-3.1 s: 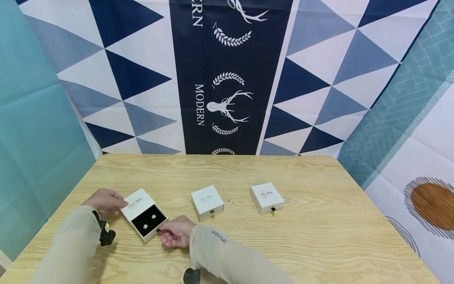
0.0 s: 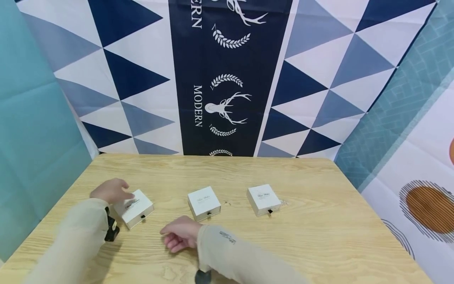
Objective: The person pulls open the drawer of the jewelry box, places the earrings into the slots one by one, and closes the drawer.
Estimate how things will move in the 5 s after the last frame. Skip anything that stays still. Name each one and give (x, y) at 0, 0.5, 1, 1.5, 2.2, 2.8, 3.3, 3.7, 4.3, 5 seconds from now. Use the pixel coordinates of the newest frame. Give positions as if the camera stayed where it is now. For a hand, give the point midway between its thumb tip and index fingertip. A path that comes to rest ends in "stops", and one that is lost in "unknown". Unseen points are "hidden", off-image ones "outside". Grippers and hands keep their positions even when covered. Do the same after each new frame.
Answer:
left hand: (138, 192) (188, 184) (203, 193) (201, 198) stops
right hand: (168, 234) (206, 222) (216, 219) (216, 215) (217, 218) (217, 219) stops

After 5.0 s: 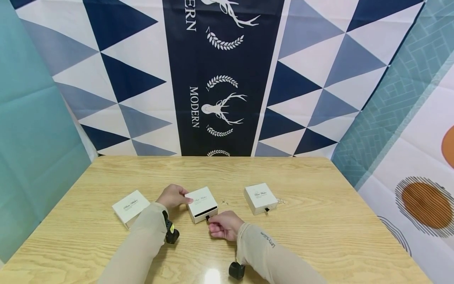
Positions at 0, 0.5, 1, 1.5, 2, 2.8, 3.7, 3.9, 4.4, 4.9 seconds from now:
right hand: (216, 221) (217, 223) (217, 224) (217, 225) (218, 227) (219, 231) stops

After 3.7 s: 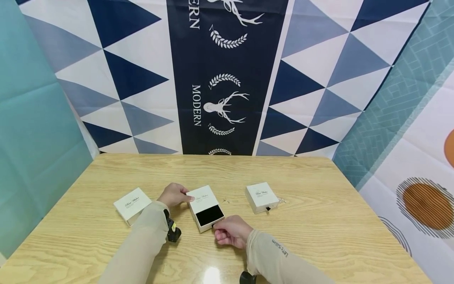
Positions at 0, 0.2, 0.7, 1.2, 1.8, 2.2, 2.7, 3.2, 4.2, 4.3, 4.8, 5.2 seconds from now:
right hand: (220, 228) (220, 227) (222, 225) (223, 228) (223, 230) (225, 232) (225, 233) (225, 234) (240, 205) (239, 200) (237, 194) (238, 198)

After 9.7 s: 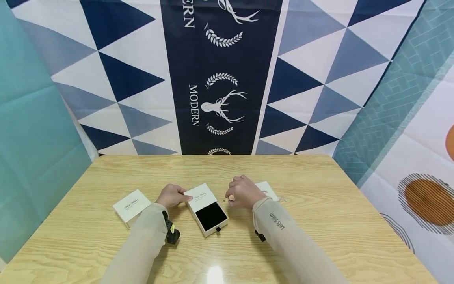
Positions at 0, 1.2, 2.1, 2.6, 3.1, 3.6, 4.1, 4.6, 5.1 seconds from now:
small stud earring: (228, 198) (224, 197) (211, 203) (212, 207) stops
right hand: (236, 199) (233, 195) (225, 202) (222, 207) stops

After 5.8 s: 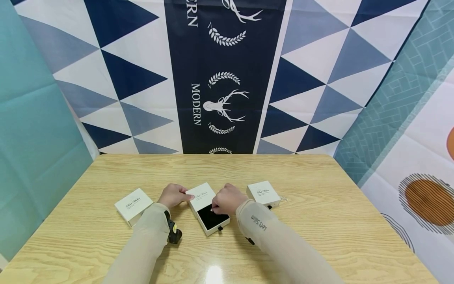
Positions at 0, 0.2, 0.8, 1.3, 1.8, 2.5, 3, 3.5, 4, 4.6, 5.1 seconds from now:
right hand: (222, 211) (222, 210) (221, 212) (220, 210) (235, 196) (233, 200) (233, 201) (233, 200) (233, 196) (241, 195) (236, 202)

